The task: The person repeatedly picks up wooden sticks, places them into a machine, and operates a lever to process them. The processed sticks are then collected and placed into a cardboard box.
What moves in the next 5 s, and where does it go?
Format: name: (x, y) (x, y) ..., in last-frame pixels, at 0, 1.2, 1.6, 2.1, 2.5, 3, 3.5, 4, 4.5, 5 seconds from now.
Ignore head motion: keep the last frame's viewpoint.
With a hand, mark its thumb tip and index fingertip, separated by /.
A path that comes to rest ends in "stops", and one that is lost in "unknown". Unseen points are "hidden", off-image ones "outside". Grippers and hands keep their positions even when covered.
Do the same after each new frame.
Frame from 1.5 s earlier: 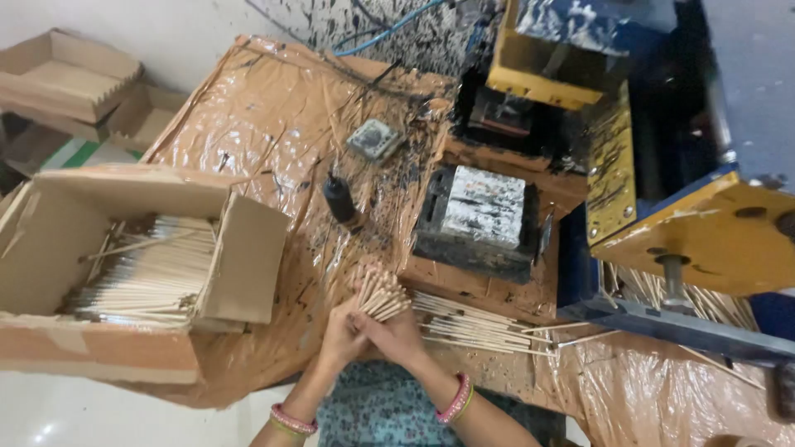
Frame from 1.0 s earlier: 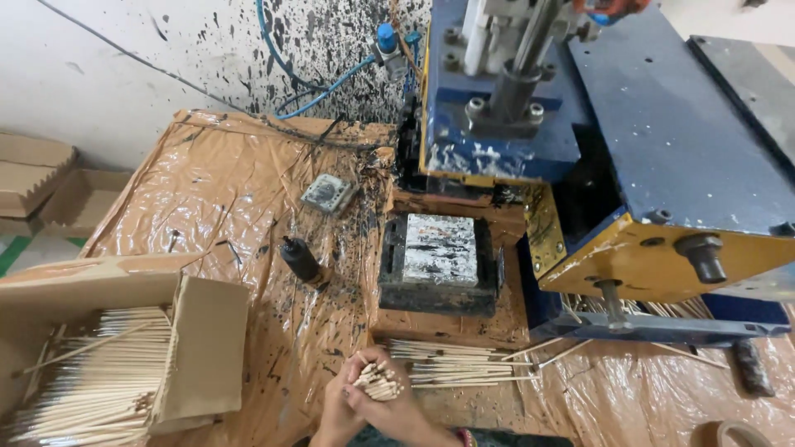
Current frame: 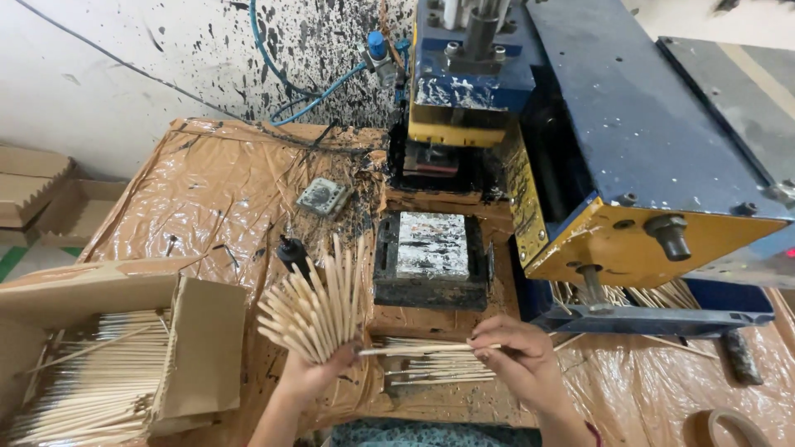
bundle of wooden brush sticks: (316, 317) (304, 238) (377, 353) (321, 189) (332, 196) (310, 334) (303, 202) (323, 197) (292, 298) (301, 226)
wooden brush stick: (429, 349) (459, 256) hidden hidden hidden hidden hidden hidden hidden hidden
wooden brush stick: hidden hidden (454, 333) (417, 231) (430, 234) hidden hidden hidden hidden hidden
wooden brush stick: hidden hidden hidden hidden hidden (391, 310) (405, 238) (391, 235) hidden hidden
left hand: (353, 348)/(355, 334) (346, 259)/(350, 257) (392, 358)/(395, 340) (360, 233)/(361, 221) (367, 235)/(370, 226) (350, 337)/(353, 322) (343, 241)/(345, 231) (359, 236)/(361, 226) (339, 308)/(340, 302) (338, 265)/(343, 251)
right hand: (484, 350)/(477, 341) (530, 286)/(527, 273) (516, 329)/(519, 306) (478, 252)/(462, 229) (478, 242)/(479, 232) (572, 309)/(581, 297) (462, 253)/(447, 232) (476, 253)/(472, 240) (610, 301)/(614, 299) (460, 286)/(455, 275)

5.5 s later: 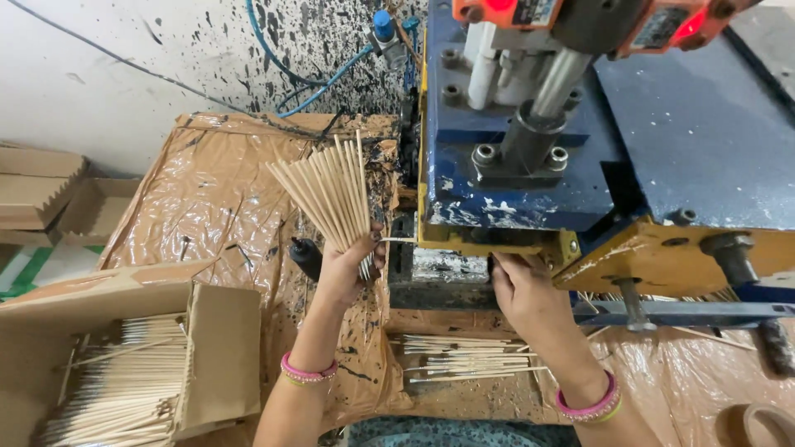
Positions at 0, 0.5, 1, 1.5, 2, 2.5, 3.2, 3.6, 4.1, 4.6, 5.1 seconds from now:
bundle of wooden brush sticks: (333, 201) (311, 278) (354, 270) (339, 198) (311, 263) (361, 286) (341, 201) (309, 345) (303, 247) (335, 198) (296, 274)
wooden brush stick: hidden hidden (450, 311) (405, 238) (519, 258) hidden hidden hidden hidden hidden hidden
wooden brush stick: hidden hidden hidden hidden hidden (456, 322) (435, 240) hidden hidden hidden hidden
wooden brush stick: hidden hidden hidden hidden hidden hidden hidden hidden (419, 286) (405, 241) hidden
left hand: (374, 236)/(376, 228) (358, 296)/(361, 285) (389, 313)/(398, 297) (384, 234)/(383, 227) (355, 293)/(355, 276) (388, 326)/(399, 292) (381, 238)/(383, 229) (340, 358)/(343, 347) (349, 288)/(354, 279) (375, 238)/(378, 229) (345, 295)/(347, 286)
right hand: (498, 268)/(499, 249) (625, 303)/(627, 299) (514, 315)/(510, 305) (501, 265)/(497, 246) (602, 305)/(602, 296) (512, 324)/(508, 315) (491, 253)/(489, 242) (627, 314)/(631, 305) (485, 298)/(478, 288) (495, 267)/(492, 243) (624, 307)/(628, 301)

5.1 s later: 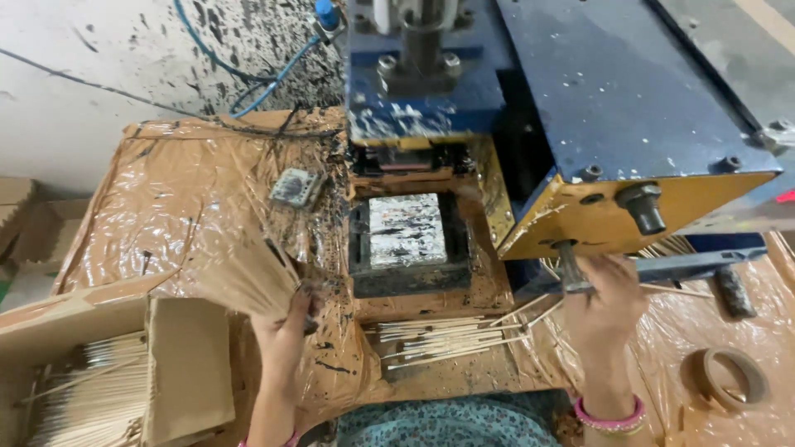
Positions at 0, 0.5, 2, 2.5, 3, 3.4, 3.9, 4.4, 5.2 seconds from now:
bundle of wooden brush sticks: (251, 281) (297, 253) (300, 249) (274, 190) (306, 275) (296, 335) (259, 186) (271, 192) (306, 265)
wooden brush stick: hidden hidden (396, 285) (378, 222) (404, 242) hidden hidden hidden hidden
wooden brush stick: hidden hidden hidden hidden hidden (370, 305) (367, 224) (377, 223) hidden
left hand: (305, 294)/(306, 285) (333, 294)/(339, 287) (334, 290)/(339, 285) (322, 225)/(325, 215) (328, 288)/(329, 279) (336, 339)/(340, 338) (311, 224)/(312, 226) (323, 225)/(324, 226) (336, 299)/(340, 284)
right hand: (569, 265)/(571, 259) (461, 288)/(454, 279) (452, 286)/(445, 276) (433, 234)/(426, 212) (479, 257)/(471, 243) (495, 294)/(501, 268) (431, 236)/(410, 220) (427, 225)/(424, 213) (446, 283)/(440, 276)

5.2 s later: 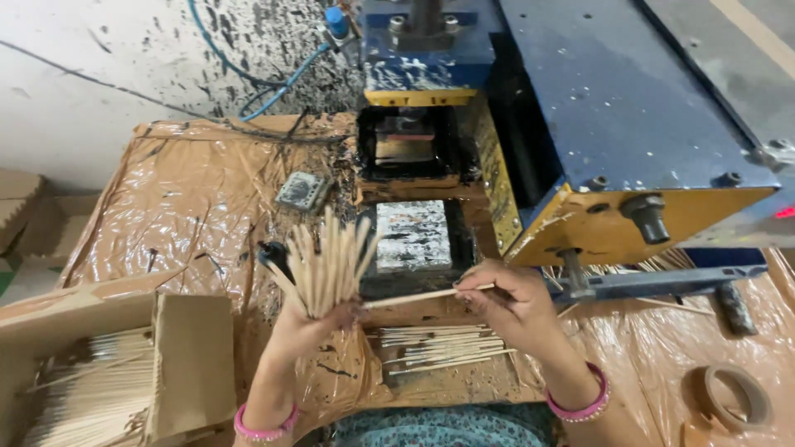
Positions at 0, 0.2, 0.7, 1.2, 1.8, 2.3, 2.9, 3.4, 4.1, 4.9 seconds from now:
bundle of wooden brush sticks: (323, 271) (269, 198) (290, 196) (270, 288) (274, 190) (291, 195) (347, 302) (273, 188) (290, 288) (307, 317)
wooden brush stick: (422, 296) (375, 237) (388, 232) hidden hidden hidden hidden hidden hidden hidden
wooden brush stick: hidden hidden hidden hidden hidden hidden (397, 289) (376, 230) (400, 256) (449, 294)
left hand: (351, 306)/(356, 291) (318, 235)/(323, 232) (334, 232)/(340, 221) (318, 307)/(325, 302) (322, 227)/(327, 222) (336, 230)/(342, 221) (364, 322)/(365, 307) (321, 227)/(330, 225) (325, 299)/(323, 288) (332, 337)/(331, 314)
right hand: (463, 296)/(458, 288) (439, 252)/(417, 239) (443, 244)/(439, 228) (599, 292)/(607, 277) (443, 246)/(420, 228) (445, 241)/(440, 227) (517, 301)/(517, 277) (446, 246)/(417, 230) (473, 270)/(466, 256) (536, 312)/(530, 301)

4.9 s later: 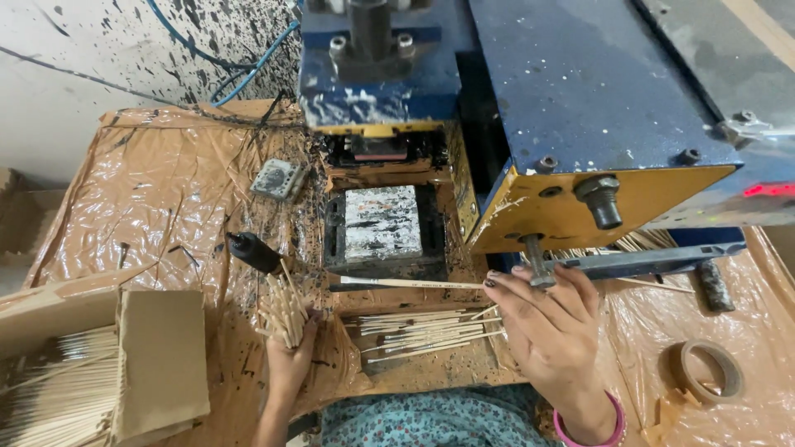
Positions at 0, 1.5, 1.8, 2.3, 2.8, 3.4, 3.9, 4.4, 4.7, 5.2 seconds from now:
bundle of wooden brush sticks: (283, 310) (233, 190) (240, 193) (216, 250) (307, 291) (237, 188) (206, 292) (213, 401) (218, 405) (224, 385)
wooden brush stick: hidden (344, 219) (352, 222) (437, 241) hidden hidden hidden hidden hidden hidden
wooden brush stick: hidden hidden hidden hidden (399, 296) (329, 225) (358, 292) (388, 363) (396, 371) hidden
left hand: (310, 329)/(308, 306) (289, 221)/(293, 211) (301, 222)/(305, 211) (273, 258)/(279, 243) (327, 318)/(334, 300) (293, 219)/(300, 209) (284, 291)/(283, 280) (307, 367)/(308, 354) (313, 378)/(314, 362) (312, 372)/(316, 346)
right hand: (501, 298)/(493, 287) (409, 231)/(384, 215) (406, 238)/(399, 213) (480, 258)/(478, 252) (438, 292)/(428, 281) (411, 239)/(406, 219) (425, 292)/(416, 282) (454, 353)/(455, 353) (466, 363)/(466, 363) (503, 346)/(501, 344)

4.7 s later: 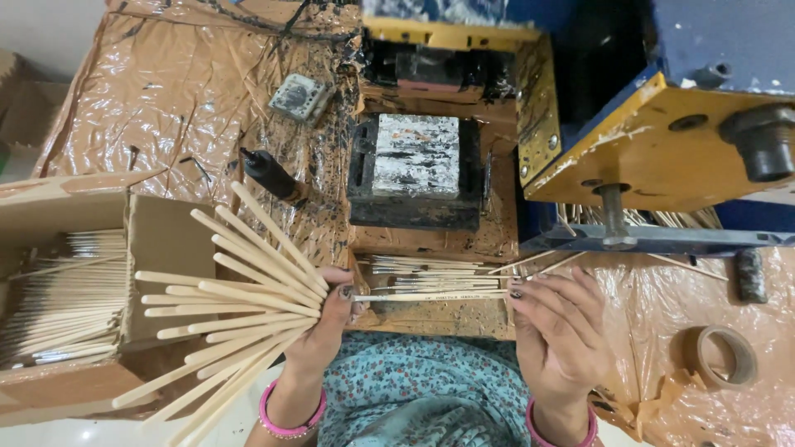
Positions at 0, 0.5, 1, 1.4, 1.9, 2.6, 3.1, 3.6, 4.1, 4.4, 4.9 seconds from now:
bundle of wooden brush sticks: (246, 304) (254, 285) (388, 290) (242, 83) (277, 82) (363, 261) (277, 74) (276, 87) (319, 254) (289, 159) (281, 75)
wooden brush stick: hidden hidden (471, 277) (376, 143) (368, 137) hidden hidden hidden hidden hidden hidden
wooden brush stick: hidden hidden hidden hidden hidden (444, 248) (387, 136) (396, 134) hidden hidden hidden
wooden brush stick: hidden hidden hidden hidden hidden hidden hidden hidden (397, 239) (403, 211) (379, 144)
left hand: (343, 292)/(344, 277) (344, 286)/(349, 261) (382, 293)/(390, 278) (312, 136)/(321, 129) (333, 133)/(341, 119) (370, 259)/(376, 244) (329, 129)/(337, 121) (326, 131)/(338, 124) (354, 261)/(342, 264) (336, 201)/(344, 187) (321, 128)/(334, 125)
right hand: (515, 297)/(517, 296) (553, 285)/(554, 283) (492, 279)/(490, 239) (458, 160)/(430, 136) (465, 163)/(465, 145) (517, 252)/(535, 216) (458, 161)/(434, 139) (457, 152)/(455, 132) (543, 241)/(563, 212) (463, 224)/(459, 214) (446, 171)/(438, 153)

